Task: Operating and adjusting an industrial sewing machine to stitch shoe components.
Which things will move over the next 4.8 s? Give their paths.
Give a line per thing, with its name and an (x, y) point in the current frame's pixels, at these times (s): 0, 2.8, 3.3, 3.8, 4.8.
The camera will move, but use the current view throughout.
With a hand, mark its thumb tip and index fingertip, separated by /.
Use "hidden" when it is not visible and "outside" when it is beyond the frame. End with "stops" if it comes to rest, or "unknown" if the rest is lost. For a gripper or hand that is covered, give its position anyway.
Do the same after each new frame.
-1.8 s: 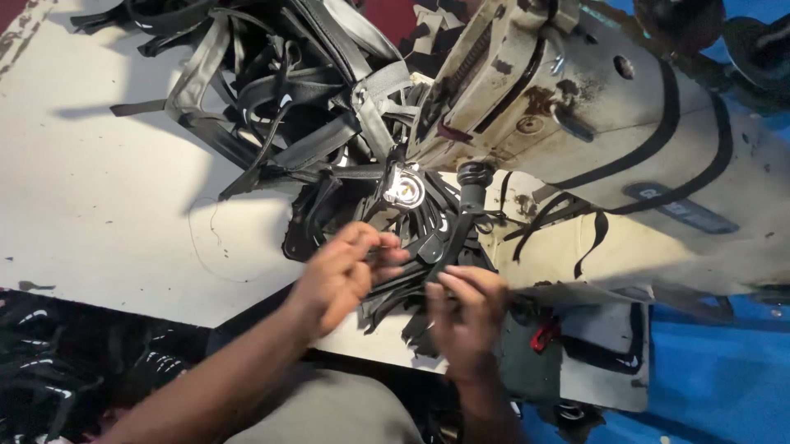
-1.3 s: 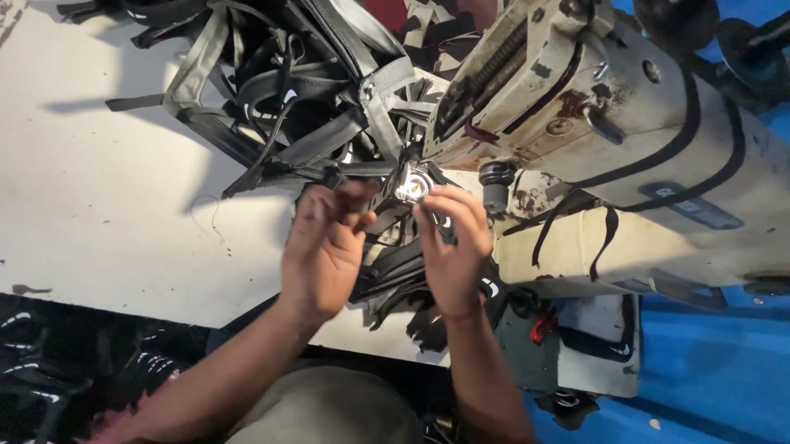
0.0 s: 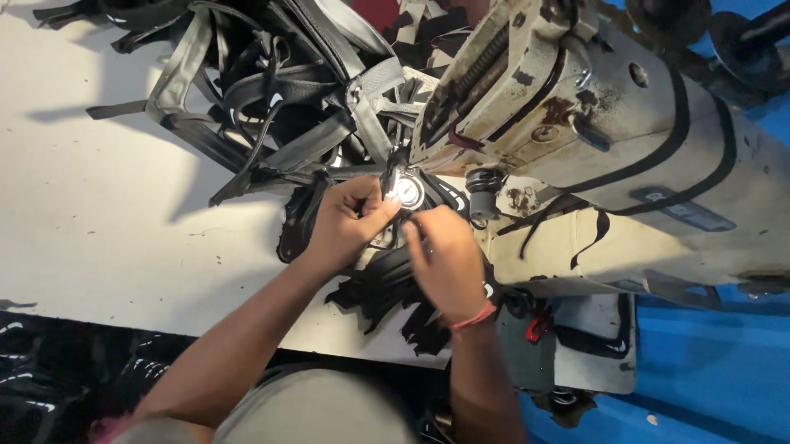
left hand: (396, 206)/(363, 217) (378, 199)/(378, 196) (382, 200)/(382, 196) (361, 208)/(357, 205) (277, 248)/(275, 241)

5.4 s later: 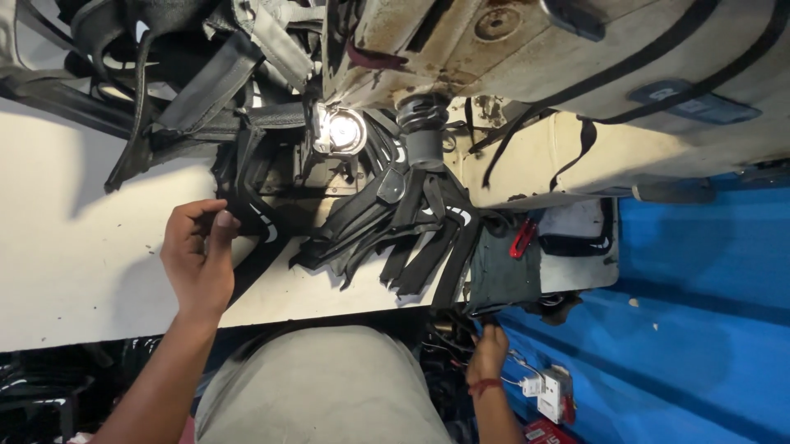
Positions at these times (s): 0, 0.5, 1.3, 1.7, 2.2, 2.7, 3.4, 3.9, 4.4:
smartphone: (501, 318) (505, 323) (643, 229) (604, 223) (604, 238) stops
left hand: (227, 216)/(222, 206) (229, 213)/(224, 204) (227, 213)/(223, 202) (227, 212)/(222, 203) (239, 217)/(235, 207) (240, 214)/(238, 204) (243, 215)/(243, 205) (245, 216)/(245, 207) (241, 226)/(238, 213)
right hand: (487, 326)/(482, 330) (526, 336)/(517, 340) (666, 265)/(662, 258) (615, 256)/(607, 252) (506, 341)/(507, 338) (493, 354)/(494, 350) unknown

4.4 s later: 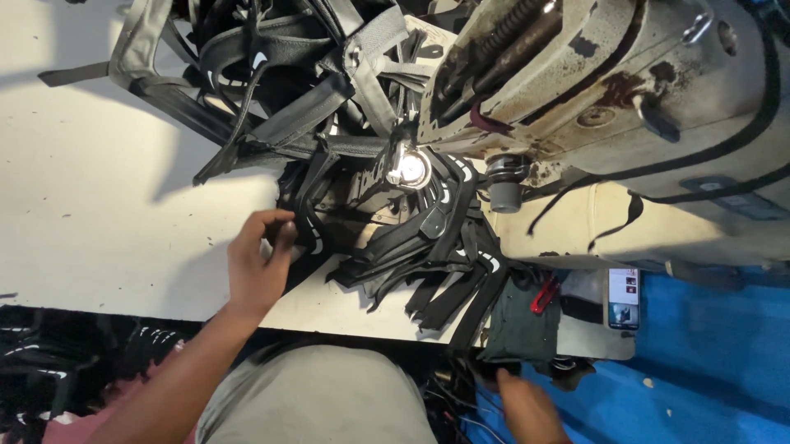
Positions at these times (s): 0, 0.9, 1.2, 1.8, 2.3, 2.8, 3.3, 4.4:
green-handled screwdriver: hidden (461, 255) (469, 185) (458, 173) (454, 172) stops
left hand: (292, 229)/(291, 217) (405, 262)/(419, 257) (355, 278)/(355, 259) (326, 296)/(326, 282) stops
right hand: (491, 438)/(496, 423) (448, 256)/(450, 245) (478, 178)/(523, 154) (459, 169)/(471, 166) (456, 168)/(470, 164) (458, 170)/(468, 169) (465, 168)/(496, 154) (466, 169)/(485, 158)

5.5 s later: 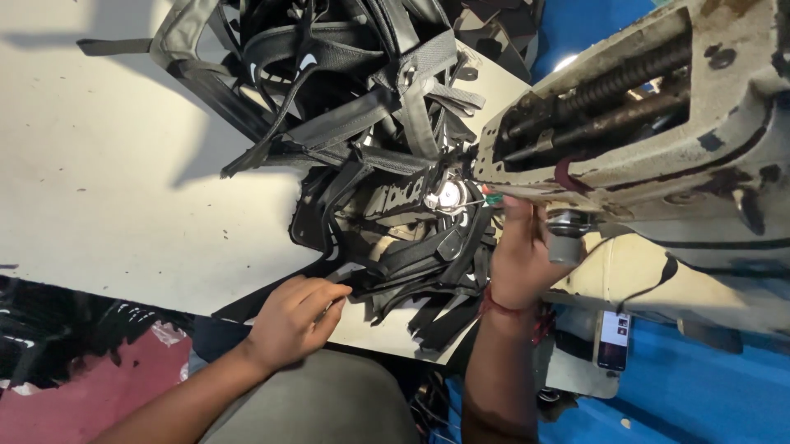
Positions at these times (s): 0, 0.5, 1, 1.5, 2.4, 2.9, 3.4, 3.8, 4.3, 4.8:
right hand: (511, 197)/(532, 181) (513, 208)/(507, 200) (508, 197)/(527, 194) (528, 204)/(536, 194) (518, 210)/(518, 197) (521, 205)/(504, 196) (514, 201)/(515, 187) (516, 201)/(513, 187) (516, 201)/(521, 183) (511, 204)/(521, 195)

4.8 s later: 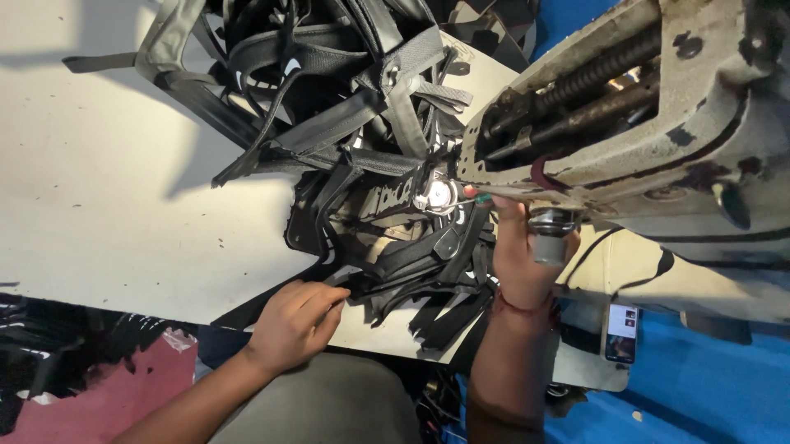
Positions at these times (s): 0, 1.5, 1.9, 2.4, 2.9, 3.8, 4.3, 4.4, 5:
right hand: (504, 198)/(514, 188) (506, 199)/(518, 184) (508, 202)/(516, 183) (504, 202)/(513, 180) (503, 200)/(511, 179) (487, 208)/(496, 204) (500, 206)/(510, 200) (499, 207)/(512, 202) (497, 202)/(504, 196)

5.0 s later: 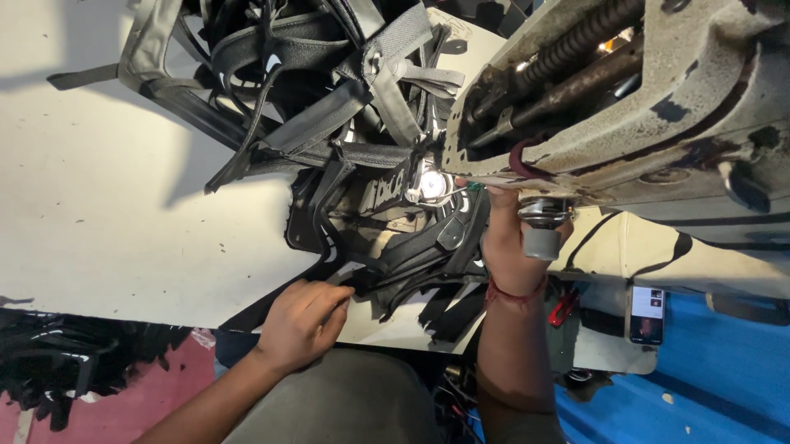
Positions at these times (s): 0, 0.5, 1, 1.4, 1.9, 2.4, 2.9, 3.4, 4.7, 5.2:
green-handled screwdriver: (473, 187) (470, 184) (468, 192) (473, 193) (471, 189) (467, 190) (468, 197) (472, 193) (485, 200) hidden
right hand: (497, 185)/(505, 178) (489, 191)/(513, 174) (479, 189)/(499, 181) (497, 200)/(522, 187) (495, 183)/(514, 176) (485, 183)/(501, 167) (483, 192)/(494, 189) (496, 187)/(501, 191) (505, 214)/(496, 203) unknown

